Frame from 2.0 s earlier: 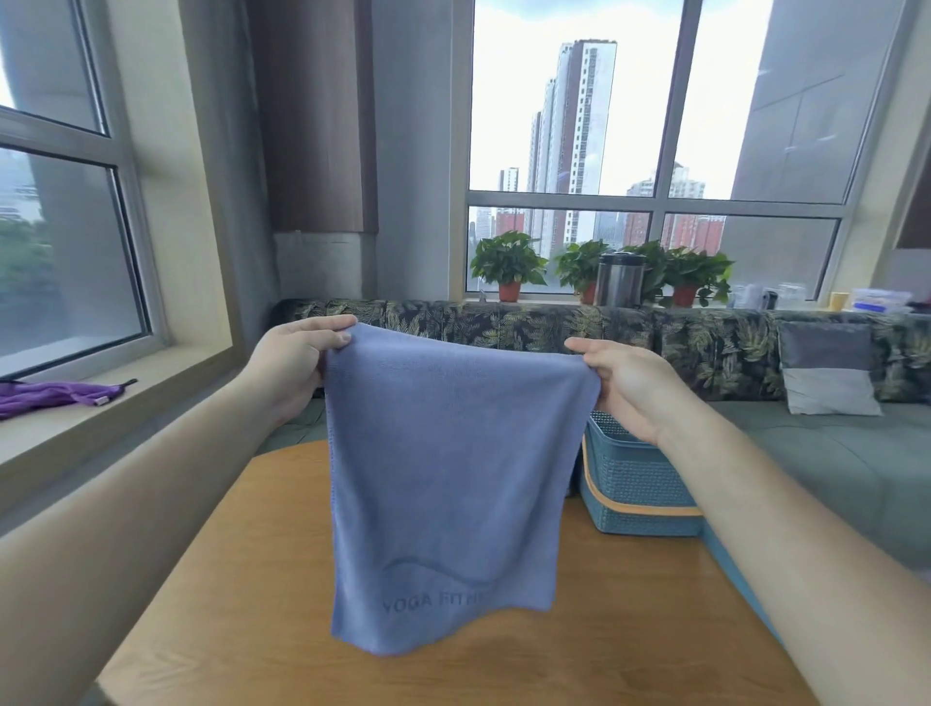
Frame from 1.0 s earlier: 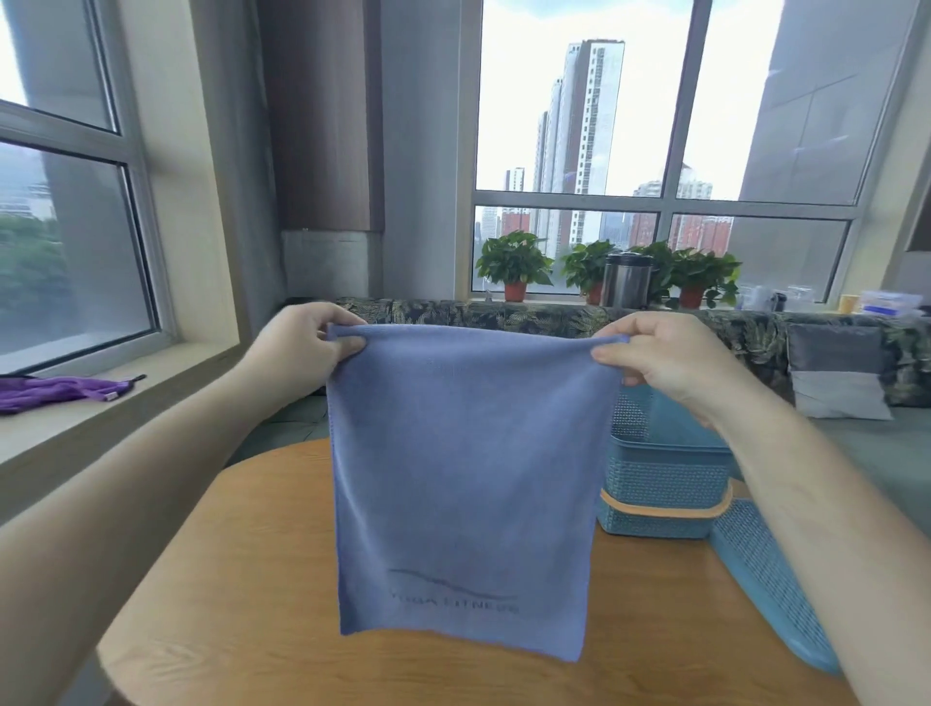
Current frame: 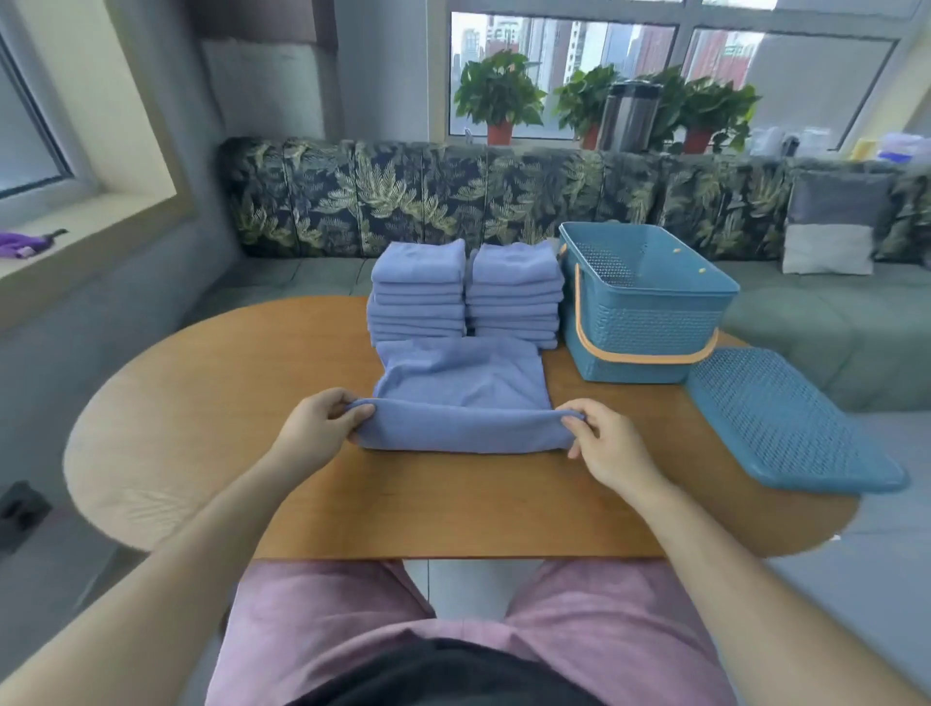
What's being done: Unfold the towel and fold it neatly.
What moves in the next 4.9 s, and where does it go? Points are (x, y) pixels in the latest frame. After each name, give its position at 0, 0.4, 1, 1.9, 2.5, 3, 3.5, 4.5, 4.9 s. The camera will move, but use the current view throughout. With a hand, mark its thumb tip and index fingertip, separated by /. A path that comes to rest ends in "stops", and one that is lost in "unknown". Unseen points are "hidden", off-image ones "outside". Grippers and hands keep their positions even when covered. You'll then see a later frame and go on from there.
blue towel: (463, 396) (463, 416) (460, 442) (465, 502) (464, 492) (461, 492) (460, 504) (455, 409) (472, 339)
left hand: (366, 408)/(363, 417) (367, 423)/(360, 464) (446, 481)/(428, 436) (394, 396)/(392, 397) (381, 403)/(376, 403) (378, 399)/(373, 399) (375, 404)/(371, 401) (352, 281)/(358, 278) (326, 234)/(327, 215)
right hand: (571, 420)/(557, 420) (566, 457)/(562, 481) (488, 477)/(493, 435) (517, 413)/(514, 403) (532, 401)/(534, 399) (533, 407)/(530, 403) (530, 404)/(529, 396) (556, 293)/(569, 300) (606, 259)/(610, 238)

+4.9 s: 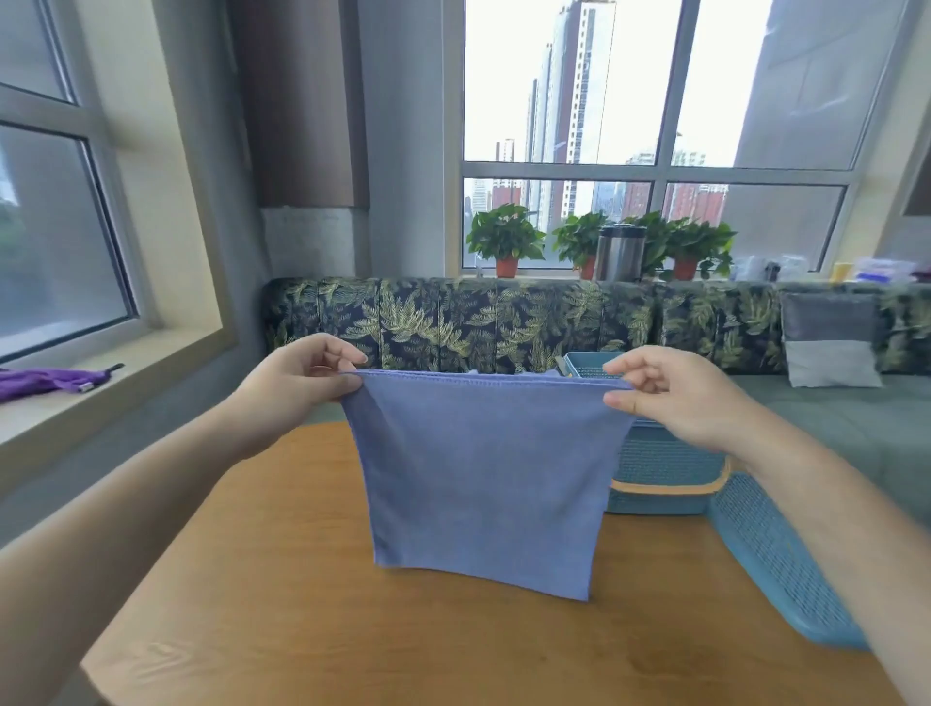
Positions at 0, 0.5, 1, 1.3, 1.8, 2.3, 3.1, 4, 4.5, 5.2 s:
blue towel: (486, 477) (472, 512) (476, 419) (478, 548) (480, 572) (483, 557) (488, 554) (491, 581) (491, 585) (496, 546)
left hand: (358, 384)/(359, 369) (363, 363)/(364, 362) (363, 397)/(364, 396) (363, 555)/(364, 553) (382, 521)/(384, 523) (408, 501)/(409, 486) (463, 540)/(484, 524) (451, 651)/(457, 624) (431, 663)/(432, 650) (448, 485)/(449, 506)
right hand: (604, 402)/(606, 384) (585, 369)/(585, 374) (590, 407)/(585, 407) (590, 569)/(588, 567) (579, 530)/(575, 532) (565, 515)/(564, 492) (472, 558)/(485, 550) (531, 653)/(520, 636) (554, 679)/(547, 670) (543, 500)/(541, 502)

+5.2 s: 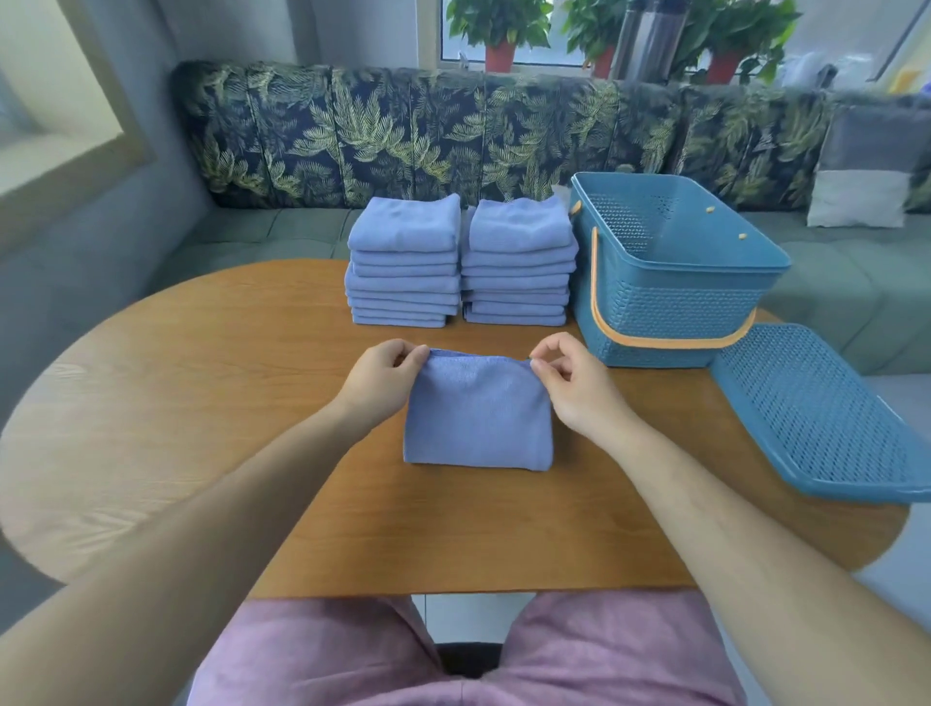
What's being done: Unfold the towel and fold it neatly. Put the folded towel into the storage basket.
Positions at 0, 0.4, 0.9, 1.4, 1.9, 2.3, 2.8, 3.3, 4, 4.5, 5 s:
blue towel: (479, 410) (480, 404) (473, 408) (481, 389) (478, 375) (480, 382) (491, 282) (659, 160) (617, 266) (609, 282) (622, 259)
left hand: (422, 343)/(423, 367) (456, 366)/(460, 364) (463, 392)/(453, 362) (472, 375)/(461, 353) (467, 374)/(463, 350) (478, 397)/(452, 377) (469, 291)/(464, 257) (642, 181)/(626, 153) (602, 264)/(584, 266) (593, 296)/(584, 266) (633, 222)/(627, 195)
right hand: (536, 361)/(534, 364) (507, 356)/(500, 339) (492, 393)/(506, 368) (498, 373)/(503, 348) (489, 377)/(494, 355) (497, 390)/(503, 368) (513, 306)/(529, 275) (697, 185)/(685, 151) (640, 280)/(629, 260) (632, 297)/(616, 269) (646, 240)/(641, 203)

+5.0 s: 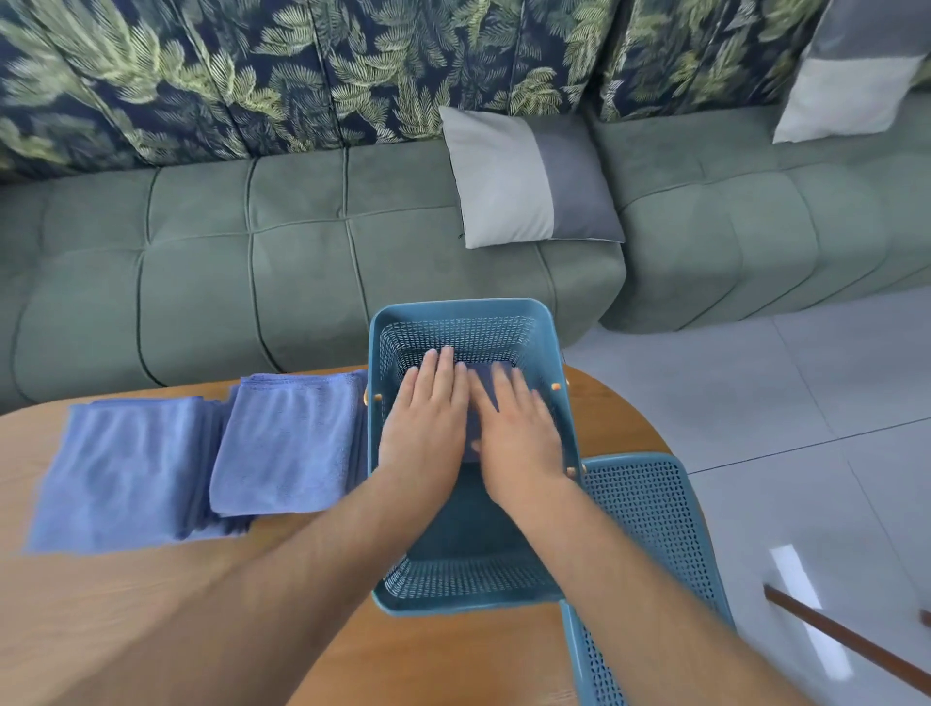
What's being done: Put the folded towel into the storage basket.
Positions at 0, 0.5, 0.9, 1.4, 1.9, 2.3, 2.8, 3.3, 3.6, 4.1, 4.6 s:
blue towel: (124, 470) (124, 470) (131, 470) (91, 487) (379, 459) (470, 495) (467, 501) (464, 509) stops
blue towel: (287, 444) (287, 444) (287, 444) (287, 444) (287, 444) (287, 444) (287, 444) (287, 444) (287, 444) (285, 445) (257, 455)
left hand: (457, 411)/(455, 354) (177, 454)/(162, 418) (96, 496)/(64, 453) (55, 527)/(35, 478) (342, 501)/(342, 426) (444, 531)/(449, 508) (443, 519)/(446, 468) (426, 491)/(429, 424) (297, 464)/(279, 417) (254, 465)/(241, 425) (232, 483)/(237, 447)
right hand: (479, 425)/(477, 359) (241, 478)/(228, 417) (142, 476)/(173, 434) (131, 498)/(119, 444) (430, 481)/(420, 400) (511, 525)/(495, 465) (492, 505)/(485, 450) (475, 471)/(480, 403) (353, 485)/(343, 424) (320, 463)/(338, 411) (300, 476)/(277, 409)

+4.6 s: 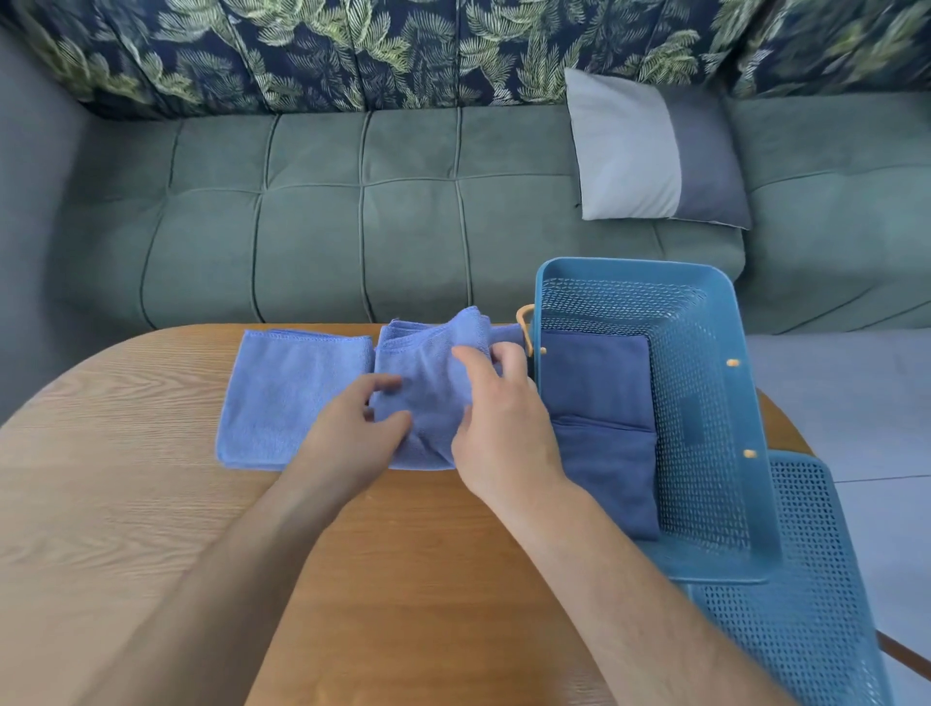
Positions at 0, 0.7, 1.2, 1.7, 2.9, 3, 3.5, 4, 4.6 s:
blue towel: (432, 390) (621, 351) (598, 370) (605, 365) stops
blue towel: (292, 397) (292, 397) (292, 397) (292, 397) (294, 398) (288, 397) (282, 424) (569, 421) (610, 471)
left hand: (404, 415)/(408, 380) (613, 400)/(617, 355) (572, 379)/(576, 337) (592, 375)/(607, 313) (263, 414)/(253, 371) (262, 414)/(253, 373) (240, 449)/(242, 403) (527, 458)/(532, 379) (572, 476)/(570, 445)
right hand: (475, 417)/(455, 347) (645, 390)/(642, 342) (632, 374)/(626, 343) (631, 389)/(629, 322) (330, 414)/(320, 361) (332, 418)/(313, 362) (337, 447)/(299, 380) (620, 452)/(599, 359) (649, 500)/(633, 436)

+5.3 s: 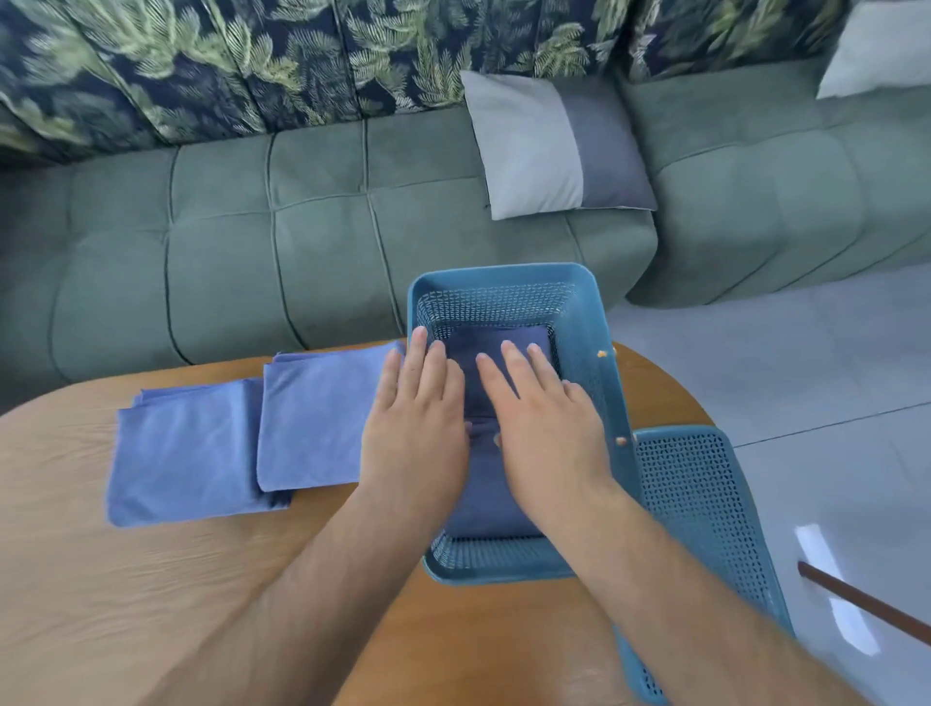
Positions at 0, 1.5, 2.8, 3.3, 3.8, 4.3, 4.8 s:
blue towel: (326, 416) (300, 384) (501, 367) stops
blue towel: (189, 453) (189, 453) (189, 453) (189, 453) (209, 441) (198, 448) (201, 503)
left hand: (456, 422)/(439, 359) (273, 403)/(264, 355) (479, 371)/(487, 332) (317, 406)/(303, 358) (172, 472)/(144, 429) (149, 487)/(132, 460) (153, 534)/(146, 511)
right hand: (499, 421)/(488, 347) (357, 405)/(346, 327) (526, 381)/(526, 329) (355, 429)/(353, 360) (211, 460)/(225, 404) (206, 474)/(196, 418) (237, 517)/(200, 446)

